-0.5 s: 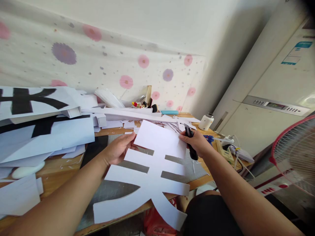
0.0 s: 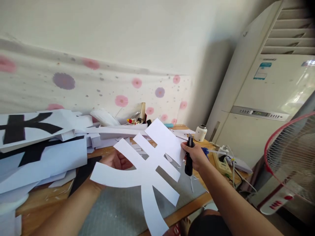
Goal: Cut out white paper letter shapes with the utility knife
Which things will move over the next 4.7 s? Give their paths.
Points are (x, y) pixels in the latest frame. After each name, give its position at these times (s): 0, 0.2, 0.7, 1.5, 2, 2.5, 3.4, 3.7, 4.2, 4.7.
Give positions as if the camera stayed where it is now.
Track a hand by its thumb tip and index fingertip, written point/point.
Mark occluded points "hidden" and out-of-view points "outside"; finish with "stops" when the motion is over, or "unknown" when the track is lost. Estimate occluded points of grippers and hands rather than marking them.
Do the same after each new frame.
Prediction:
white cut-out character shape: (154, 160) (148, 157) (152, 122) (137, 121) (147, 150) (149, 151) (149, 151) (148, 148) (145, 149) (148, 148)
black utility knife: (190, 156) (184, 158) (186, 151) (170, 165) (171, 161) (173, 169) (173, 162) (174, 153) (171, 164) (172, 163)
left hand: (125, 145)/(133, 148) (127, 147)/(134, 147) (135, 148)/(132, 138) (155, 141)/(141, 117) (150, 181)/(155, 157) (149, 183)/(159, 161) (150, 187)/(163, 167) (149, 185)/(162, 166) (147, 184)/(159, 164) (148, 186)/(160, 167)
right hand: (180, 143)/(183, 144) (175, 144)/(178, 146) (183, 136)/(185, 136) (162, 162)/(157, 156) (168, 162)/(166, 162) (169, 167)/(169, 168) (170, 160)/(169, 161) (170, 154)/(170, 154) (167, 163)/(166, 163) (168, 161)/(167, 163)

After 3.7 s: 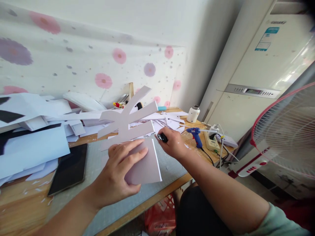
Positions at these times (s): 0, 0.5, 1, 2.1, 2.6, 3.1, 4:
white cut-out character shape: (130, 134) (128, 135) (130, 134) (115, 134) (117, 135) (145, 127) (120, 118)
black utility knife: (162, 137) (158, 148) (158, 148) (165, 135) (161, 154) (176, 142) (177, 140)
left hand: (135, 172)/(146, 153) (132, 171)/(143, 150) (133, 173)/(144, 153) (129, 162)/(140, 147) (132, 165)/(143, 148) (105, 133)/(102, 131) (99, 132)/(97, 133)
right hand: (158, 138)/(159, 139) (154, 148)/(152, 148) (154, 146)/(153, 148) (161, 137)/(162, 136) (146, 145)/(150, 147) (166, 132)/(171, 133) (173, 129)/(174, 132)

